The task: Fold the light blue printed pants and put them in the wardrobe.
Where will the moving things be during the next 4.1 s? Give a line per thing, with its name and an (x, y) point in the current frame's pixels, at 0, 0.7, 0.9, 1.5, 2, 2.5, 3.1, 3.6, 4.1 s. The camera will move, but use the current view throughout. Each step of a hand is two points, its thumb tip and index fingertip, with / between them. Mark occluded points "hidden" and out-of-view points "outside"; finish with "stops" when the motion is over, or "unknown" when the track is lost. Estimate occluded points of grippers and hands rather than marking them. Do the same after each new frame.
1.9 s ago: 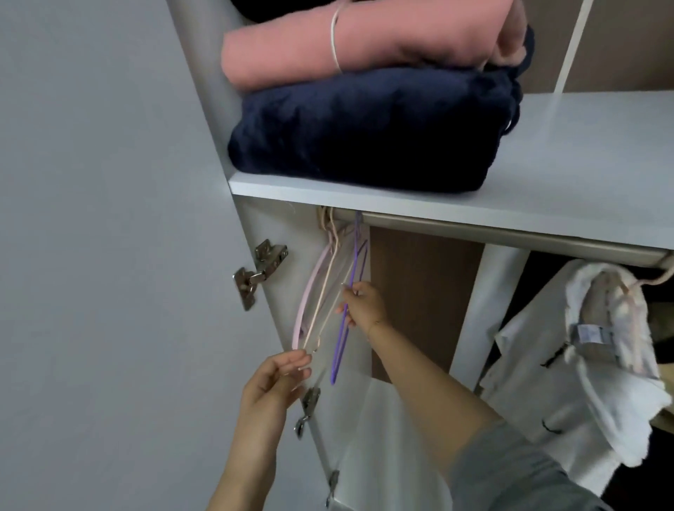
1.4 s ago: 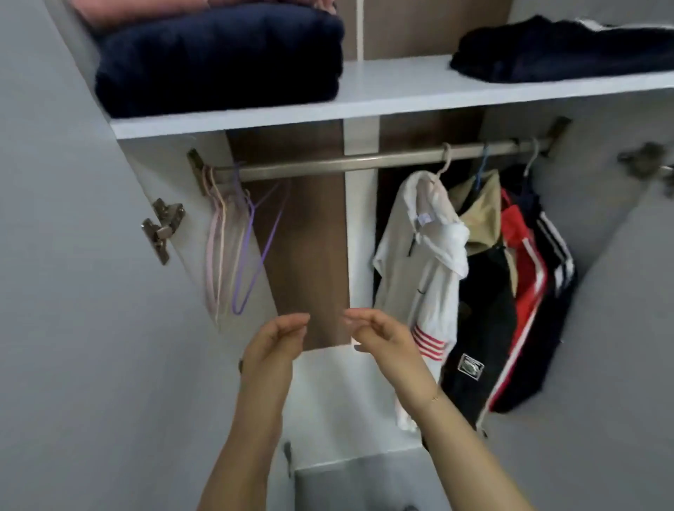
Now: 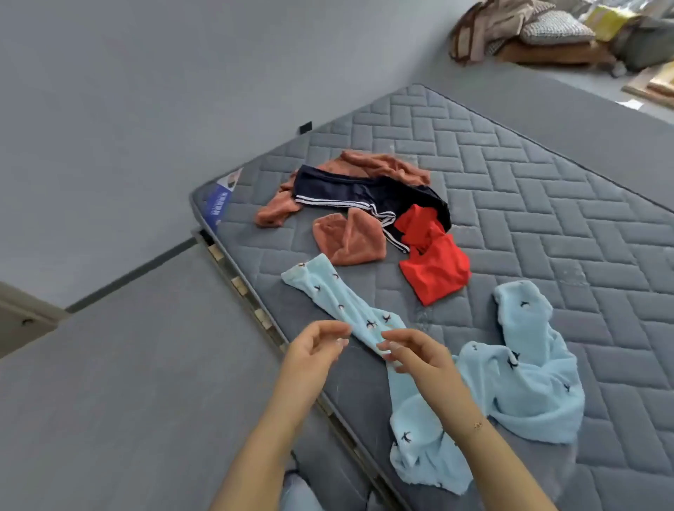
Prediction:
light blue printed pants: (474, 374) (492, 365) (493, 373) (506, 318) (464, 320) (455, 315) (466, 316) (523, 282) outside
left hand: (341, 342)/(352, 330) (494, 367)/(474, 363) (478, 365)/(476, 370) (497, 315)/(506, 311) (429, 344)/(418, 322) (413, 298)/(419, 304) (427, 330)/(425, 330) (502, 215)/(496, 215) outside
right hand: (391, 348)/(381, 339) (498, 405)/(518, 409) (461, 427)/(470, 419) (475, 391)/(476, 384) (438, 375)/(457, 371) (448, 367)/(445, 366) (474, 366)/(468, 362) (537, 306)/(559, 294) outside

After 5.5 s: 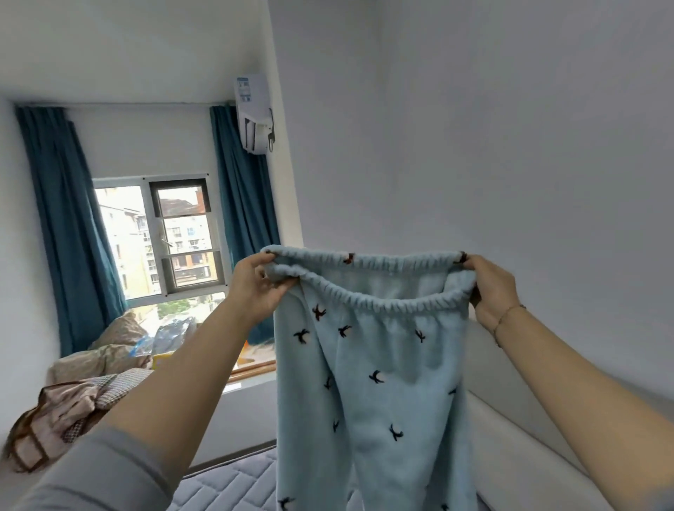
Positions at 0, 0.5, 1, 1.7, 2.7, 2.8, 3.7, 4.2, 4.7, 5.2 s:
light blue printed pants: (369, 395) outside outside outside outside outside outside outside outside outside
left hand: (281, 260)/(288, 257) (171, 500)/(173, 485) outside unknown
right hand: (462, 265)/(461, 263) outside outside unknown

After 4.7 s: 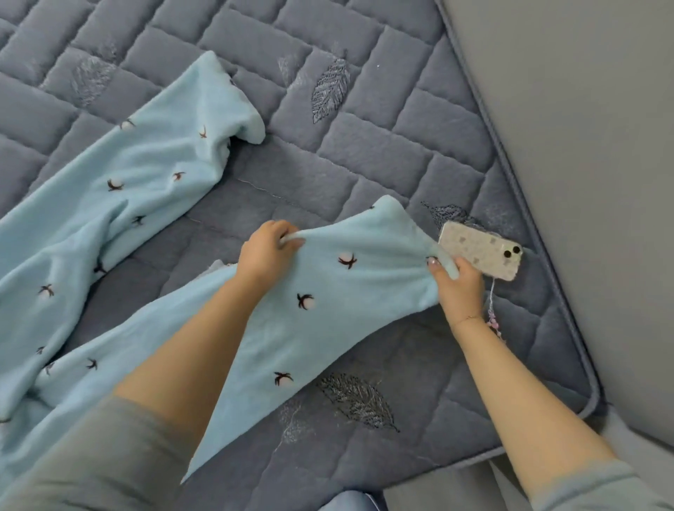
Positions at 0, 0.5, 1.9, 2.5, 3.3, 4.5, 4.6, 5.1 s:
light blue printed pants: (137, 337) (24, 347) (112, 300) (72, 386) (175, 394) (139, 410) (139, 410) (104, 436)
left hand: (297, 238)/(290, 247) (200, 204)/(199, 193) (148, 231)/(107, 199) (90, 303)/(63, 308) (241, 445)/(229, 445) outside outside outside
right hand: (430, 259)/(435, 273) (294, 217)/(291, 204) (182, 129)/(210, 139) (268, 199)/(260, 192) (395, 289)/(395, 270) (28, 507)/outside outside outside

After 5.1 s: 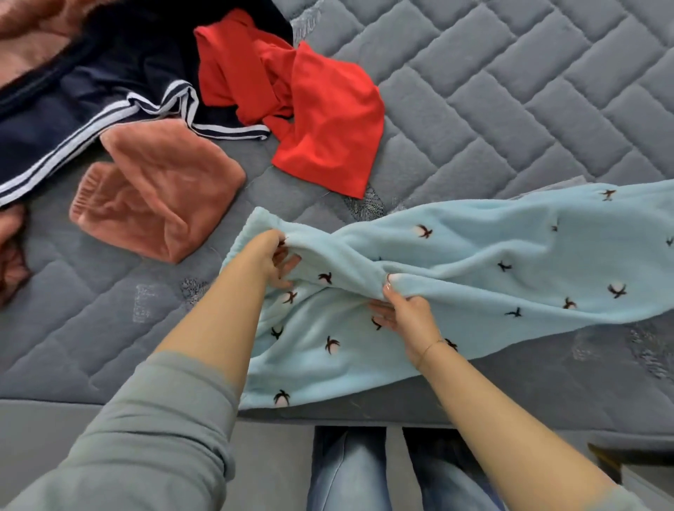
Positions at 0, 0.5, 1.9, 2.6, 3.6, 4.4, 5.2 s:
light blue printed pants: (453, 284) (442, 287) (442, 291) (453, 282) (453, 282) (474, 257) (470, 261)
left hand: (288, 237)/(293, 246) (230, 396)/(250, 388) (244, 381)/(240, 362) (457, 228)/(456, 202) (612, 231)/(610, 205) (662, 279)/(672, 224) (657, 259)/(659, 226)
right hand: (384, 282)/(378, 285) (399, 333)/(393, 333) (400, 362)/(402, 362) (582, 249)/(562, 230) outside outside outside

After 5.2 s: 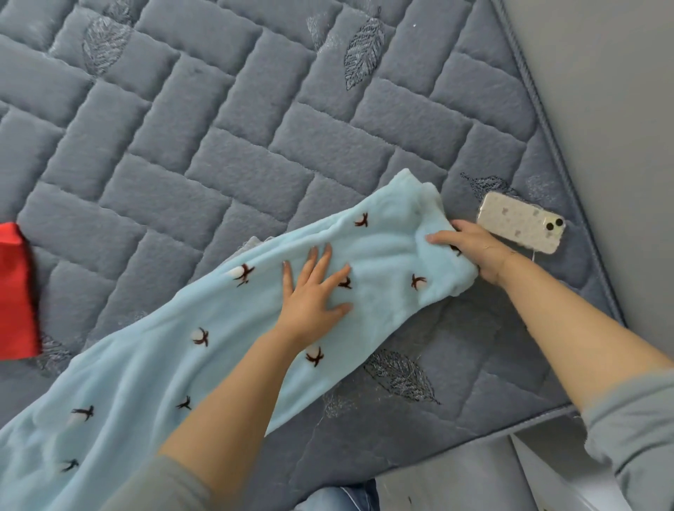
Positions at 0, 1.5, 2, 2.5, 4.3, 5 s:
light blue printed pants: (232, 337) (156, 408) (146, 424) (134, 438) (98, 461) hidden
left hand: (350, 299)/(349, 259) outside outside/(6, 497) outside outside unknown
right hand: (424, 236)/(430, 230) outside (113, 484)/(106, 454) (141, 441)/(173, 404) outside/(37, 482) unknown

